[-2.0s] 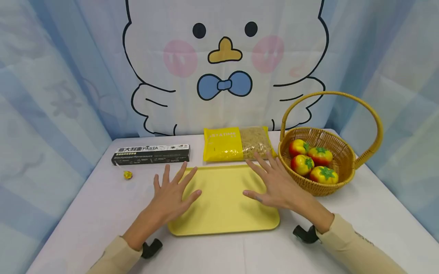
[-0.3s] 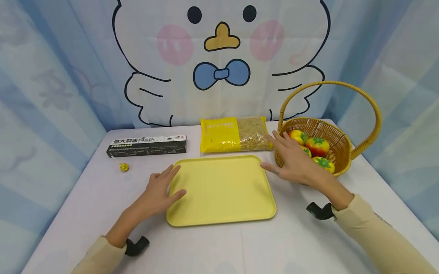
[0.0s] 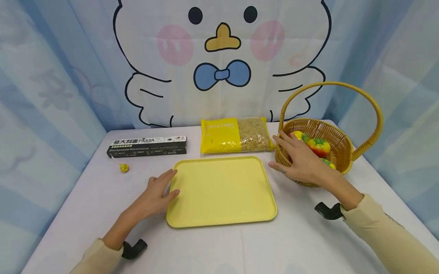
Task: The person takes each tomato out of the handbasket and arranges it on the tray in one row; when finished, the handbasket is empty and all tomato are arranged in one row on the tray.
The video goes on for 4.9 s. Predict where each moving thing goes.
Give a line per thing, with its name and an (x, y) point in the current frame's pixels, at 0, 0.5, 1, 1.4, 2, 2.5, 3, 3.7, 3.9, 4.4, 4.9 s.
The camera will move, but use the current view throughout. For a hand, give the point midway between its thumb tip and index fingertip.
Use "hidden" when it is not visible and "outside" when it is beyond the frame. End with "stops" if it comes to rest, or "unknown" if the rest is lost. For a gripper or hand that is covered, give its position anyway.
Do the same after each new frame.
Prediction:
yellow-red tomato: (300, 156) (300, 156) (300, 156) (300, 156) (300, 156) (298, 156) (297, 157) (295, 156) (295, 156) (296, 151) (291, 145)
left hand: (180, 180) (175, 182) (175, 185) (174, 184) (175, 184) (175, 185) stops
right hand: (272, 150) (282, 146) (292, 147) (296, 150) (300, 154) (298, 156) (294, 157) (293, 156) (293, 156) (295, 151) (291, 144)

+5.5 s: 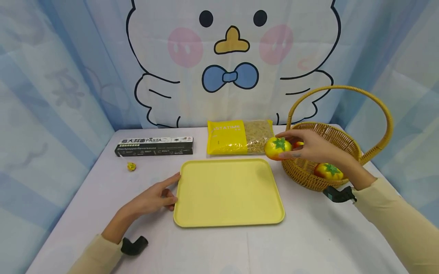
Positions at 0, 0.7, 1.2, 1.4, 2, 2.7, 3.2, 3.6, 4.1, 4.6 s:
yellow-red tomato: (278, 148) (250, 155) (239, 158) (234, 159) (215, 164) (200, 167) (195, 167) (192, 166) stops
right hand: (279, 147) (250, 152) (240, 156) (234, 158) (216, 163) (200, 165) (195, 164) (193, 164) stops

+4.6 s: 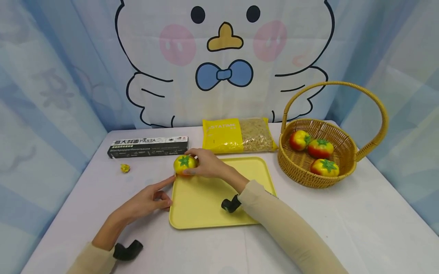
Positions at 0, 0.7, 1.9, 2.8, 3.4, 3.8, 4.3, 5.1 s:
right hand: (186, 163) (192, 160) (251, 152) (296, 151) (312, 151) (317, 157) (321, 163) (318, 166)

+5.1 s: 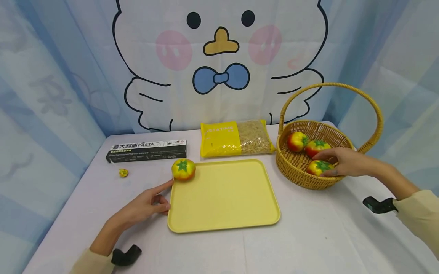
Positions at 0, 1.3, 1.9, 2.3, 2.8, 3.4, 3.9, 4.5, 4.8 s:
yellow-red tomato: (321, 168) (314, 162) (305, 157) (298, 153) (289, 150) (269, 149) (252, 155) (241, 159) (236, 163)
right hand: (315, 167) (312, 160) (305, 154) (297, 150) (288, 148) (270, 146) (252, 151) (241, 157) (236, 160)

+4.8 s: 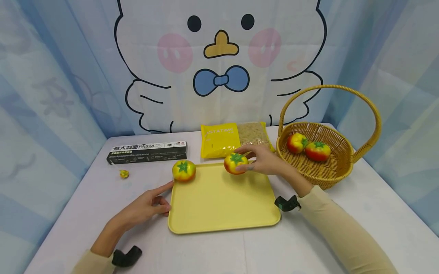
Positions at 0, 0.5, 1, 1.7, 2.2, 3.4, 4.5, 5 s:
yellow-red tomato: (236, 164) (227, 165) (218, 167) (210, 168) stops
right hand: (236, 161) (226, 163) (217, 165) (209, 165) (207, 165) (207, 165) (254, 144) (282, 132)

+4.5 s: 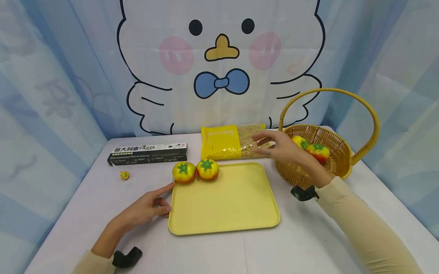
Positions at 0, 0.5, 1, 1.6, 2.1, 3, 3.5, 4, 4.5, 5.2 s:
yellow-red tomato: (318, 154) (318, 154) (318, 154) (318, 154) (317, 154) (316, 154) (317, 152) (314, 148) (302, 146) (270, 148)
right hand: (254, 145) (281, 134) (303, 132) (313, 144) (312, 148) (312, 149) (314, 147) (312, 144) (298, 142) (267, 145)

